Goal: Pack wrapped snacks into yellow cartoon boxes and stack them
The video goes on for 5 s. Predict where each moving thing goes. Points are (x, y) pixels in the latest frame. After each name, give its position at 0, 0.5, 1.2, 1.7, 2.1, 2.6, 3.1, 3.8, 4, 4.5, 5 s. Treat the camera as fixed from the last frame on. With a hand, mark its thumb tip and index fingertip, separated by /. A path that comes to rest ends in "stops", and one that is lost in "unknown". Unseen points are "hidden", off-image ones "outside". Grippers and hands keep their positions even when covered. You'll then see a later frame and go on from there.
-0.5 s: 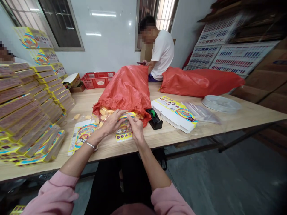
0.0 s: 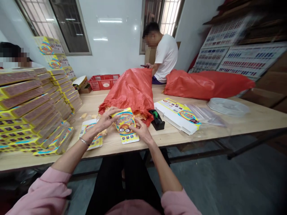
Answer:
yellow cartoon box: (127, 125) (101, 139) (99, 128) (97, 121) (98, 129) (95, 138) (101, 136) (107, 132) (115, 131) (121, 128) (120, 124)
handful of wrapped snacks: hidden hidden hidden hidden hidden (131, 121) (131, 118) (133, 118) (137, 116) (135, 112) (126, 104)
left hand: (119, 115)/(123, 109) (95, 146)/(96, 137) unknown
right hand: (129, 127)/(133, 118) (131, 120)/(129, 123) (109, 129)/(111, 117) (117, 122)/(115, 116) (127, 120)/(126, 112) (128, 124)/(127, 117) (131, 117)/(131, 117) (134, 118)/(135, 117) (138, 118)/(139, 116) (135, 115)/(135, 112) (124, 103)/(126, 101)

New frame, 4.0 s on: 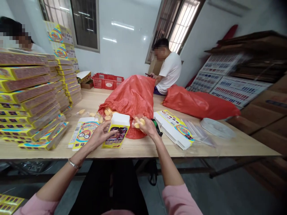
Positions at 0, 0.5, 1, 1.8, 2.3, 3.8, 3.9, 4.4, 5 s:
yellow cartoon box: (116, 134) (123, 132) (121, 127) (118, 128) (118, 129) (120, 129) stops
handful of wrapped snacks: (139, 122) (140, 119) (131, 109) (126, 116) (126, 116) (131, 118) (132, 115) (128, 116) (130, 121)
left hand: (117, 131)/(116, 124) (127, 129)/(128, 122) (121, 123)/(120, 116) (122, 126)/(119, 117) (121, 128)/(118, 118) (121, 131)/(120, 119) stops
right hand: (139, 124)/(140, 122) (140, 121)/(140, 118) (130, 107)/(131, 105) (122, 119)/(121, 116) (122, 118)/(121, 115) (125, 120)/(127, 116) (124, 115)/(126, 110) (124, 117)/(126, 114) (126, 120)/(123, 120)

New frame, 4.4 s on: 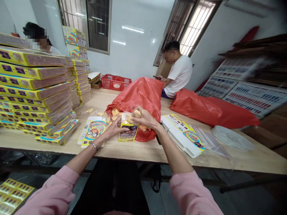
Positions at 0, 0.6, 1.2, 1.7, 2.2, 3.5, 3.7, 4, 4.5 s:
left hand: (129, 130)/(128, 120) (130, 131)/(129, 120) (130, 129)/(129, 119) (129, 127)/(129, 118) (130, 128)/(129, 117) (129, 120)/(129, 118) (129, 117)/(130, 117) (132, 120)/(132, 117) (129, 122)/(132, 120)
right hand: (132, 118)/(134, 115) (134, 122)/(131, 121) (135, 117)/(133, 113) (131, 120)/(131, 121) (127, 123)/(126, 125) (139, 122)/(138, 121) (141, 120)/(138, 120) (140, 120)/(136, 118) (140, 127)/(136, 121)

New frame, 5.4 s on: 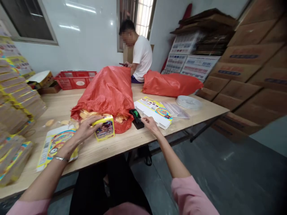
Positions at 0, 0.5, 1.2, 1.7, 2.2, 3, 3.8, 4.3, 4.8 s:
yellow cartoon box: (104, 128) (106, 128) (105, 130) (103, 131) (103, 131) (66, 112) outside outside outside
yellow cartoon box: (58, 146) (58, 146) (58, 146) (58, 146) (58, 146) (58, 146) (58, 146) (58, 146) (64, 149)
left hand: (104, 123)/(105, 118) (105, 123)/(105, 119) (103, 124)/(106, 120) (102, 127)/(105, 121) (103, 127)/(107, 124) (49, 128)/(57, 117) outside outside (57, 152)/(47, 148)
right hand: (142, 119)/(143, 120) (143, 118)/(142, 119) (118, 128)/(117, 129) (103, 123)/(105, 129) (111, 121)/(105, 127) (100, 163)/(100, 162) (94, 160)/(94, 159) (66, 153)/(77, 147) (79, 153)/(85, 151)

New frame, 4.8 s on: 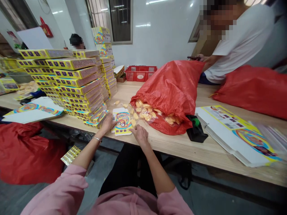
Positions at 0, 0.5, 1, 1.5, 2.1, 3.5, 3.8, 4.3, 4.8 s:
yellow cartoon box: (122, 121) (131, 121) (151, 126) (163, 127) (163, 130) (161, 127) stops
left hand: (119, 121)/(115, 116) (124, 117)/(124, 112) (149, 129)/(148, 112) (160, 128)/(158, 123) (158, 123)/(152, 110) (157, 114)/(157, 107) (159, 110)/(160, 111) (161, 109)/(161, 110) (157, 115)/(161, 111)
right hand: (131, 129)/(134, 130) (141, 117)/(145, 110) (156, 118)/(162, 116) (172, 124)/(185, 117) (169, 124)/(178, 115) (172, 114)/(171, 113) (174, 111)/(172, 114) (171, 112)/(169, 113) (170, 118)/(167, 115)

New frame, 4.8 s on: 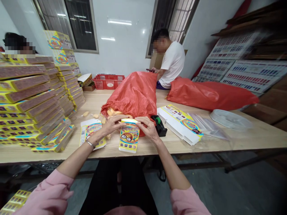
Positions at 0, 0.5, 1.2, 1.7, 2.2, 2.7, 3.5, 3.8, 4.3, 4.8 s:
yellow cartoon box: (129, 136) (129, 136) (127, 187) (130, 183) (137, 137) (135, 139) (136, 127) (136, 128) stops
left hand: (126, 123)/(129, 118) (129, 121)/(127, 121) (126, 144)/(127, 144) (124, 174)/(121, 156) (131, 128)/(132, 122) (131, 124)/(133, 123) (130, 122)/(131, 118) (131, 121)/(130, 118) (133, 125)/(134, 123) (133, 126)/(135, 122)
right hand: (137, 124)/(135, 121) (136, 124)/(133, 121) (134, 139)/(131, 137) (134, 165)/(134, 153) (142, 126)/(139, 122) (152, 126)/(152, 120) (167, 124)/(164, 126) (165, 131)/(166, 134) (140, 124)/(139, 128) (136, 121)/(135, 131)

